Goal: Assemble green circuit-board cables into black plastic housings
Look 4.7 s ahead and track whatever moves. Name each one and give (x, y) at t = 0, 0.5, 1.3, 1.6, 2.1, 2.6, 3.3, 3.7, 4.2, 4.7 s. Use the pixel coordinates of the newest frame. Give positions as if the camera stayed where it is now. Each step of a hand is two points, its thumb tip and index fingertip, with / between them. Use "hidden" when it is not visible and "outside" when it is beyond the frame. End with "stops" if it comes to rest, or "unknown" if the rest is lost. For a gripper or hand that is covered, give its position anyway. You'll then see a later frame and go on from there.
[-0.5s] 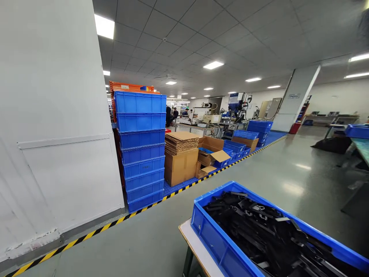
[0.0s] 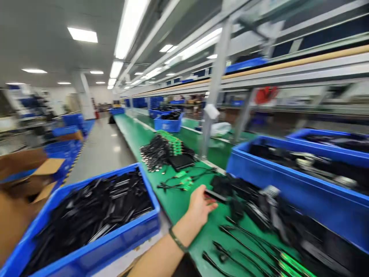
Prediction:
black plastic housing base: (215, 195) outside outside outside outside outside outside outside outside outside
left hand: (203, 185)/(212, 190) outside outside outside outside outside outside outside outside outside

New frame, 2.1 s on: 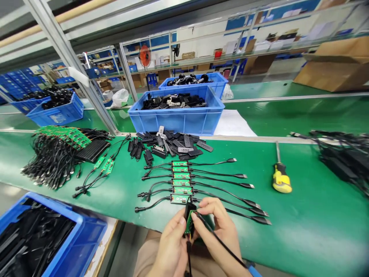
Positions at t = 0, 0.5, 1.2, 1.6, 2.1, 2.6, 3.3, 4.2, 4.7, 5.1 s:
yellow and black screwdriver: (280, 175) (280, 175) (280, 175) (280, 175) (280, 175) (280, 175) (280, 175) (280, 175) (275, 175) (249, 184)
green circuit-board cable: (190, 219) (191, 218) (186, 224) (188, 225) (189, 226) (189, 224) (183, 218) (181, 209) (184, 211) (184, 211)
black plastic housing base: (189, 214) (192, 215) (186, 227) (188, 227) (189, 228) (189, 228) (183, 222) (181, 213) (186, 213) hidden
left hand: (186, 217)/(191, 207) (189, 223)/(194, 219) (179, 221)/(185, 217) (181, 220)/(186, 216) (180, 218)/(186, 217) (181, 219)/(186, 216) (168, 214)/(173, 210) (159, 210)/(168, 196) (199, 228)/(188, 181) (201, 222)/(185, 182)
right hand: (194, 212)/(198, 216) (187, 211)/(184, 203) unknown

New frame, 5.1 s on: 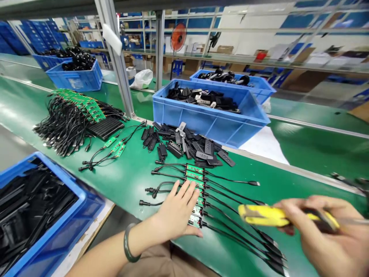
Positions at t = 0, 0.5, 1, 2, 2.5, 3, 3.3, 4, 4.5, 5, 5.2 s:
yellow and black screwdriver: (280, 219) (229, 220) (242, 195) (225, 161) (191, 161) (202, 170) (211, 181) (191, 203) (231, 199) (312, 224) (311, 218)
green circuit-board cable: (194, 221) (194, 221) (194, 221) (194, 221) (194, 221) (194, 221) (194, 221) (194, 221) (194, 221) (187, 222) (189, 227)
left hand: (208, 240)/(199, 191) (206, 242)/(199, 190) (206, 239)/(199, 190) (212, 248)/(203, 195) (217, 257)/(212, 218) (212, 246)/(213, 218) (218, 255)/(213, 218) outside/(211, 217) outside/(213, 219) (177, 229)/(182, 214) (184, 237)/(188, 221)

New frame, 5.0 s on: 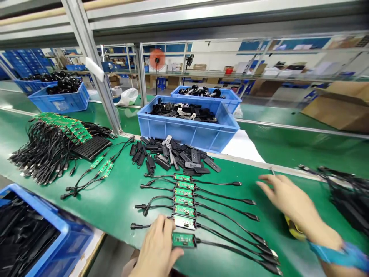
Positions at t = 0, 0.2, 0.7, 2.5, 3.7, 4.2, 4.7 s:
yellow and black screwdriver: (292, 219) (289, 213) stops
green circuit-board cable: (184, 222) (184, 222) hidden (181, 221) (195, 232) (197, 229) (338, 203)
green circuit-board cable: (182, 239) (184, 245) (186, 226) (356, 213) (334, 210) stops
black plastic housing base: (183, 244) (185, 249) (188, 227) hidden hidden hidden hidden
black plastic housing cover: hidden hidden (217, 205) (356, 213) (334, 210) stops
black plastic housing cover: hidden hidden hidden hidden (199, 234) (198, 231) (342, 204)
left hand: (173, 249)/(176, 231) (180, 258)/(183, 238) (191, 241)/(192, 225) (176, 226)/(176, 215) (217, 274)/(210, 238) (198, 246)/(202, 244) (173, 216)/(175, 203)
right hand: (253, 181)/(254, 184) (211, 172)/(210, 169) (216, 213)/(219, 202) (334, 187)/(333, 191) (202, 222)/(204, 221) (202, 225)/(192, 226) (310, 179)/(317, 185)

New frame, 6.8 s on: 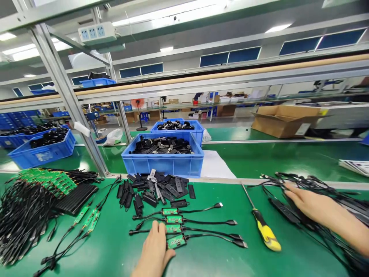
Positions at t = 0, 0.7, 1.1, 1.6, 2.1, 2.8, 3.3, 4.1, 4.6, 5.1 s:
green circuit-board cable: (174, 219) (174, 219) (174, 219) (174, 219) (174, 219) (174, 219) (174, 219) (174, 220) (167, 227) (175, 232)
green circuit-board cable: (173, 229) (173, 229) (173, 229) (173, 229) (173, 235) (167, 232) (179, 238) (284, 196) hidden hidden
green circuit-board cable: (175, 242) (163, 231) (180, 249) (188, 245) hidden hidden hidden hidden hidden hidden
black plastic housing cover: (191, 191) (192, 192) (182, 251) (187, 245) hidden hidden hidden hidden hidden hidden
black plastic housing cover: hidden hidden (176, 186) (176, 186) (176, 186) (178, 197) (181, 238) (284, 196) hidden hidden
black plastic housing cover: hidden hidden hidden hidden hidden hidden (192, 190) (192, 190) (193, 186) (184, 241)
left hand: (167, 255)/(167, 236) (166, 242)/(168, 232) outside/(191, 256) (191, 259)/(197, 261) (170, 246)/(167, 228) (173, 247)/(172, 229) (193, 260)/(191, 240) (172, 233)/(170, 221) (171, 236)/(168, 238) (188, 263)/(186, 240)
right hand: (284, 189)/(282, 192) (192, 192)/(187, 190) (182, 233)/(183, 235) (185, 231)/(183, 239) (248, 188)/(253, 195) (175, 192)/(177, 185) (181, 226)/(185, 224) (267, 182)/(274, 176) (189, 187)/(192, 185) (183, 245)/(182, 237)

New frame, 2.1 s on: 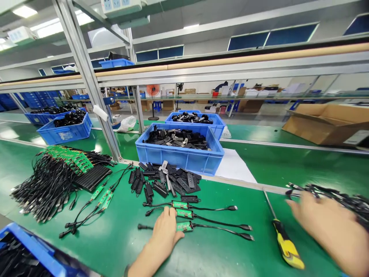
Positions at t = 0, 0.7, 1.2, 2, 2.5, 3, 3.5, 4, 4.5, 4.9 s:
green circuit-board cable: (180, 205) (180, 205) (180, 205) (180, 205) (180, 205) (180, 205) (180, 205) (180, 205) (181, 206) (173, 218)
green circuit-board cable: (184, 214) (184, 214) (184, 214) (185, 212) (179, 219) (189, 226) (190, 231) (196, 236) hidden hidden
green circuit-board cable: (182, 226) (179, 224) (192, 233) (326, 213) hidden hidden hidden hidden hidden hidden
black plastic housing cover: (191, 180) (192, 192) (194, 233) (326, 213) hidden hidden hidden hidden hidden hidden
black plastic housing cover: hidden hidden (207, 187) (207, 187) (208, 183) (200, 239) (194, 233) (196, 236) hidden hidden
left hand: (179, 235)/(177, 219) (186, 240)/(183, 222) (208, 259)/(204, 236) (182, 225)/(180, 212) (182, 228)/(178, 229) (201, 260)/(198, 235) (203, 254)/(200, 241) (199, 248)/(203, 250) (178, 218)/(177, 203) (177, 226)/(172, 227)
right hand: (277, 196)/(282, 204) (190, 187)/(191, 180) (196, 222)/(199, 220) (306, 194)/(316, 188) (202, 182)/(205, 181) (196, 240)/(196, 233) (197, 222)/(195, 220) (197, 222)/(195, 231) (287, 191)/(281, 195) (193, 188)/(194, 188)

